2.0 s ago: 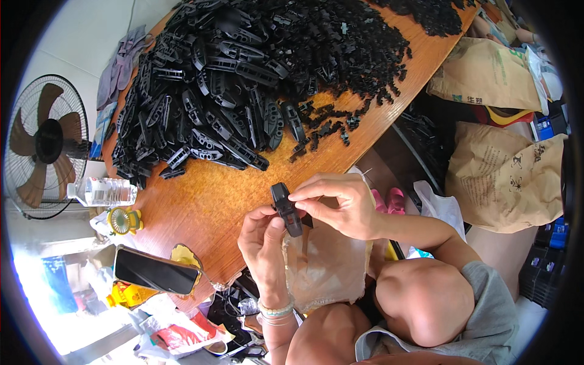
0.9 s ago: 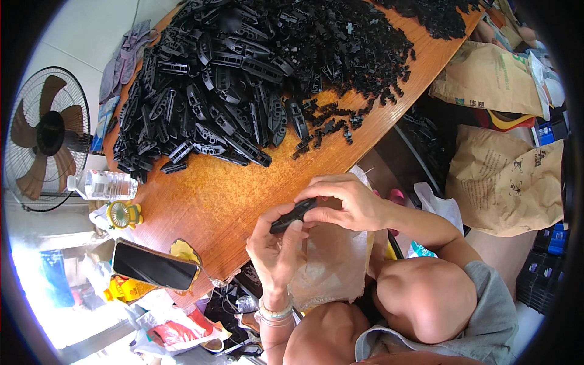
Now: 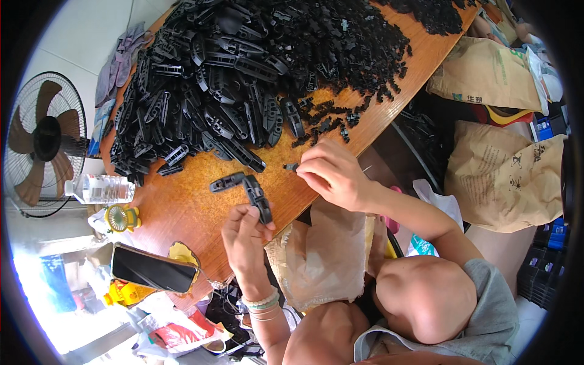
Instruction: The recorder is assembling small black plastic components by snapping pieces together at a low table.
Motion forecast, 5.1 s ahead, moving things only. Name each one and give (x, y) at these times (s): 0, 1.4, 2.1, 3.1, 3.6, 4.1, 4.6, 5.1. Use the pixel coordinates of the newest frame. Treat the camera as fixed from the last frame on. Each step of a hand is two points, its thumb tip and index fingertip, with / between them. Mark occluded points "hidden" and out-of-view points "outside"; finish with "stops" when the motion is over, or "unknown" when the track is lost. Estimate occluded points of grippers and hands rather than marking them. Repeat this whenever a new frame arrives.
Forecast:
black oblong plastic shell: (257, 199) (307, 225) hidden hidden hidden hidden hidden hidden
black oblong plastic shell: (227, 182) (227, 182) (277, 201) (282, 208) (310, 233) hidden hidden hidden
black oblong plastic shell: hidden hidden hidden hidden hidden (228, 185) (265, 212) (292, 218)
left hand: (250, 206)/(256, 205) (247, 209)/(234, 192) (279, 208)/(266, 202) (278, 214)/(271, 206) (250, 191)/(242, 172) (236, 193)/(226, 185) (271, 214)/(259, 204) (282, 221)/(279, 204)
right hand: (305, 173)/(303, 170) (307, 194)/(302, 184) (299, 173)/(289, 168) (300, 207)/(290, 195) (317, 214)/(310, 210) (312, 147)/(307, 142) (285, 201)/(275, 195) (309, 218)/(298, 201)

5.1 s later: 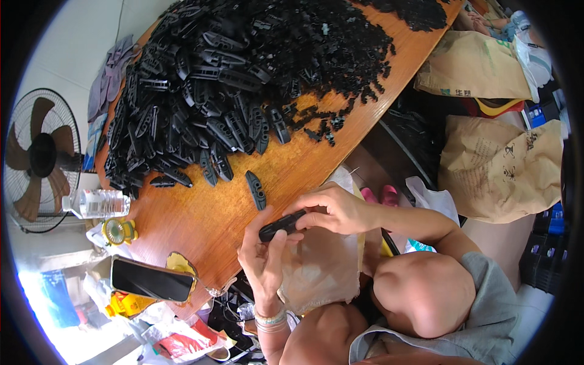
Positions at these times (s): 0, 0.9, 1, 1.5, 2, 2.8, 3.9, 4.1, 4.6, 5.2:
black oblong plastic shell: (256, 190) (267, 217) (267, 226) (272, 218) (308, 230) hidden hidden hidden hidden hidden
black oblong plastic shell: (208, 167) (208, 167) (208, 167) (208, 167) (228, 186) (268, 224) (286, 214) (282, 216) (316, 236) hidden
black oblong plastic shell: hidden hidden hidden hidden hidden (203, 165) (203, 165) (203, 165) (203, 165) (239, 205)
left hand: (272, 229)/(268, 212) (274, 219)/(261, 205) (277, 223)/(263, 211) (274, 228)/(266, 220) (225, 175)/(212, 176) (276, 228)/(261, 219) (295, 221)/(276, 208) (287, 221)/(271, 209) (211, 180)/(197, 183) (243, 214)/(228, 202)
right hand: (298, 224)/(287, 209) (284, 201)/(270, 195) (284, 213)/(270, 208) (289, 221)/(276, 205) (306, 162)/(299, 154) (281, 212)/(280, 209) (301, 215)/(290, 202) (296, 218)/(286, 207) (304, 159)/(296, 150) (298, 152)/(305, 149)

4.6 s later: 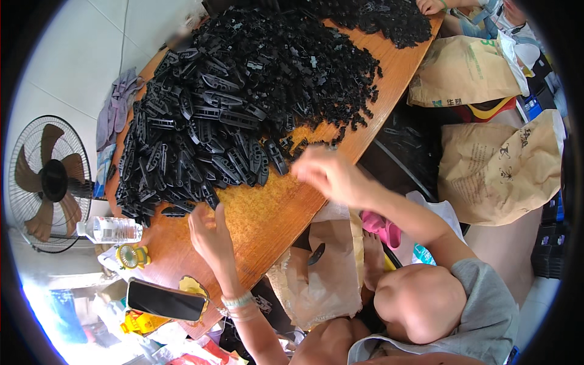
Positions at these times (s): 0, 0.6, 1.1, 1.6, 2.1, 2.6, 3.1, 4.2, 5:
black oblong plastic shell: (210, 194) (244, 229) (264, 250) (286, 249) hidden hidden hidden hidden hidden
black oblong plastic shell: hidden hidden (238, 212) (238, 212) (229, 210) (264, 230) (266, 239) (279, 247) (280, 247)
small black plastic insert: hidden hidden hidden hidden (318, 141) (283, 194) hidden hidden hidden
left hand: (218, 207)/(205, 210) (248, 237)/(234, 227) (279, 249)/(269, 236) (282, 253)/(275, 238) (239, 215)/(226, 207) (266, 237)/(255, 225) (275, 240)/(265, 231) (275, 242)/(253, 233) (279, 248)/(266, 248)
right hand: (302, 185)/(293, 177) (294, 180)/(300, 176) (284, 242)/(276, 241) (304, 246)/(293, 232) (321, 141)/(319, 138) (294, 198)/(281, 190) (286, 226)/(281, 222) (277, 237)/(274, 231) (295, 244)/(287, 231)

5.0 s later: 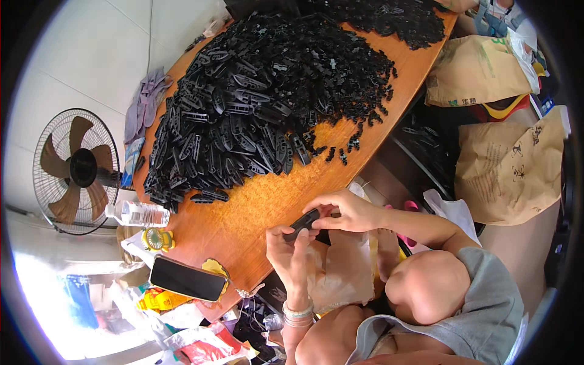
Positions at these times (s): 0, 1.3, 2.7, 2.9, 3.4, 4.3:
black oblong plastic shell: (215, 194) (216, 194) (286, 227) (283, 221) (320, 241) hidden
black oblong plastic shell: (202, 198) (202, 198) (202, 198) (202, 198) (202, 198) (249, 208)
left hand: (300, 230)/(288, 230) (221, 194)/(219, 205) (295, 229)/(286, 219) (294, 226)/(285, 217) (214, 198)/(207, 195) (239, 207)/(233, 199)
right hand: (315, 226)/(308, 213) (322, 144)/(319, 137) (302, 218)/(293, 216) (305, 220)/(295, 213) (327, 233)/(314, 222) (318, 187)/(311, 177)

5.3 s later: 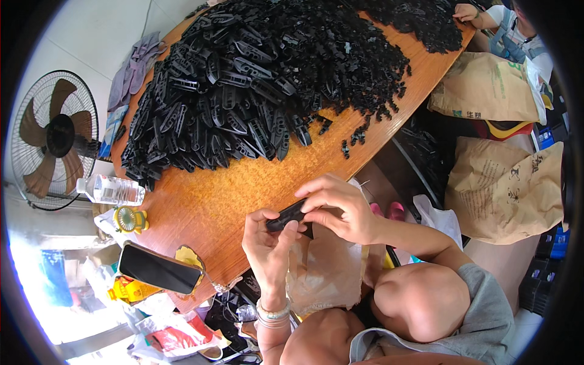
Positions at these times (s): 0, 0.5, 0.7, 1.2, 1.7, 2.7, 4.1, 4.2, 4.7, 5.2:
black oblong plastic shell: (287, 215) (328, 260) hidden hidden hidden hidden hidden hidden hidden hidden
black oblong plastic shell: (300, 129) (300, 129) (299, 137) (296, 156) (274, 183) (288, 194) (274, 207) (273, 204) (280, 210) (288, 215)
small black plastic insert: hidden hidden hidden (327, 127) (295, 183) hidden hidden hidden hidden hidden
left hand: (292, 223)/(276, 213) (287, 187)/(282, 174) (304, 134)/(289, 142) (290, 168)/(282, 166) (268, 196)/(260, 193) (278, 196)/(267, 192) (273, 206)/(262, 201) (268, 203)/(259, 200) (282, 215)/(270, 206) (291, 220)/(278, 213)
right hand: (307, 212)/(304, 202) (326, 213)/(318, 203) (331, 127)/(334, 122) (333, 133)/(337, 128) (303, 188)/(305, 177) (293, 194)/(288, 184) (285, 191)/(280, 183) (293, 191)/(289, 181) (308, 193)/(305, 185) (304, 215)/(299, 200)

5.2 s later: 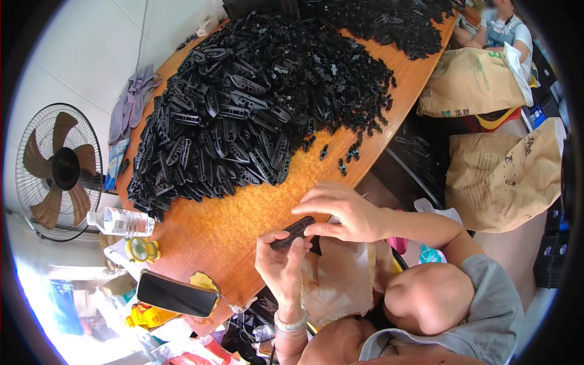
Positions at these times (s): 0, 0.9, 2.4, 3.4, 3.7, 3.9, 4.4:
right hand: (308, 231)/(302, 218) (338, 234)/(333, 235) (246, 209)/(226, 185) (270, 192)/(261, 190) (313, 144)/(310, 134) (304, 133)/(309, 129) (302, 143)/(308, 146)

